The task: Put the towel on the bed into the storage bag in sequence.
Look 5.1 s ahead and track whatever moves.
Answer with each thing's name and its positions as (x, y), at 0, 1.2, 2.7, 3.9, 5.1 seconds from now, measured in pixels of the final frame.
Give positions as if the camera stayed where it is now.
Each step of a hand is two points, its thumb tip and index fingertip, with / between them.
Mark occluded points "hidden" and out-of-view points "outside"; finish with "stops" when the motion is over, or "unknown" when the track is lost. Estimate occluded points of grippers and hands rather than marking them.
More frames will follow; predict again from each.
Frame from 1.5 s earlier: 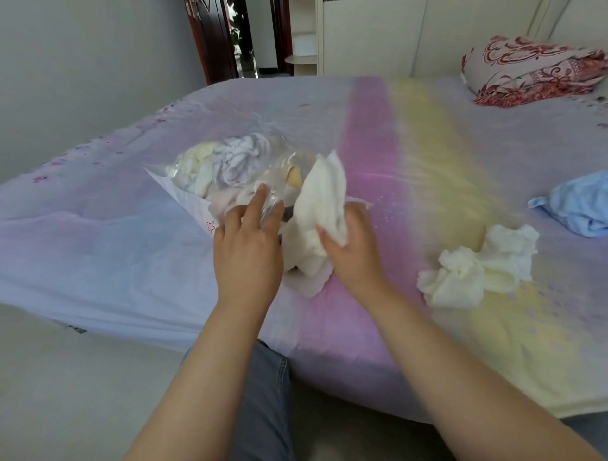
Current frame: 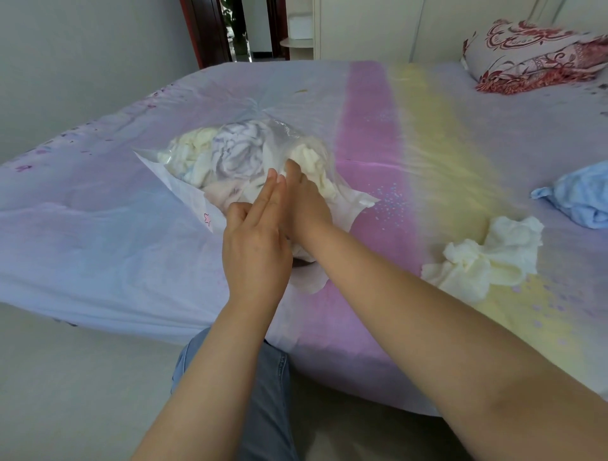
cream towel: (311, 167) (301, 180) stops
cream towel: (485, 260) (385, 240) (230, 187) stops
blue striped towel: (581, 196) (581, 196) (581, 196) (547, 211) (399, 192)
clear plastic zip storage bag: (257, 181) (258, 181) (252, 185) (252, 197) (252, 197)
left hand: (264, 232)/(279, 179) (262, 240)/(278, 193) (306, 231)/(324, 202) (474, 250)/(442, 190) (257, 238)/(216, 209)
right hand: (277, 189)/(284, 166) (373, 213)/(375, 195) (338, 241)/(316, 240) (474, 237)/(485, 223) (406, 216)/(388, 185)

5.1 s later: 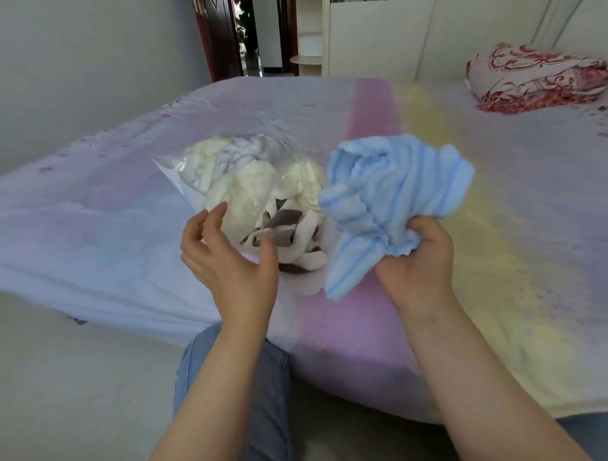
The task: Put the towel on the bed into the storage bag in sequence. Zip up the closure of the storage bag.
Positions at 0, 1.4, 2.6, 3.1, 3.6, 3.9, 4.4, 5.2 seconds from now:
blue striped towel: (391, 195) (204, 228) (185, 253) stops
clear plastic zip storage bag: (257, 198) (256, 206) (260, 205) (243, 214) stops
left hand: (264, 237)/(227, 209) (217, 266)/(216, 253) (202, 263)/(219, 270) (105, 256)/(148, 258) (318, 280)/(329, 315) (329, 290)/(320, 314) (331, 290)/(326, 313) (288, 291)/(279, 310)
right hand: (399, 219)/(386, 192) (236, 252)/(237, 260) (339, 239)/(344, 250) (310, 294)/(319, 306) (312, 299)/(315, 311) (323, 298)/(332, 316) (324, 288)/(331, 312) (332, 291)/(346, 304)

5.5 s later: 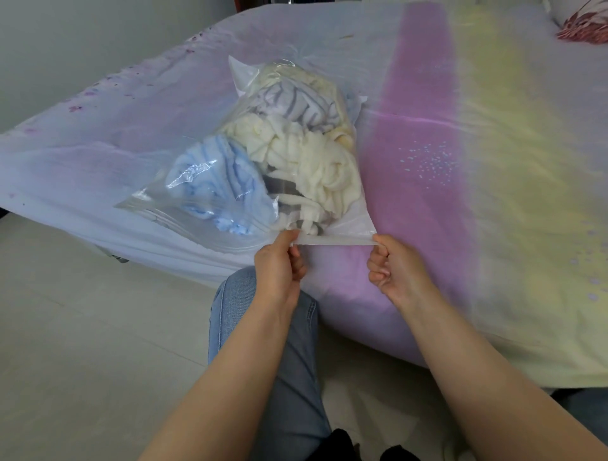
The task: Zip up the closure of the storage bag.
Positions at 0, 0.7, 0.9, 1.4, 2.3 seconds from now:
clear plastic zip storage bag: (273, 161) (272, 156) (288, 152) (303, 153) (304, 149)
left hand: (300, 235)/(289, 250) (310, 224)/(307, 245) (316, 219)/(314, 236) (283, 226)/(279, 242) (263, 219)/(273, 247)
right hand: (372, 239)/(387, 250) (308, 220)/(301, 243) (336, 210)/(343, 228) (369, 198)/(377, 213) (311, 208)/(294, 225)

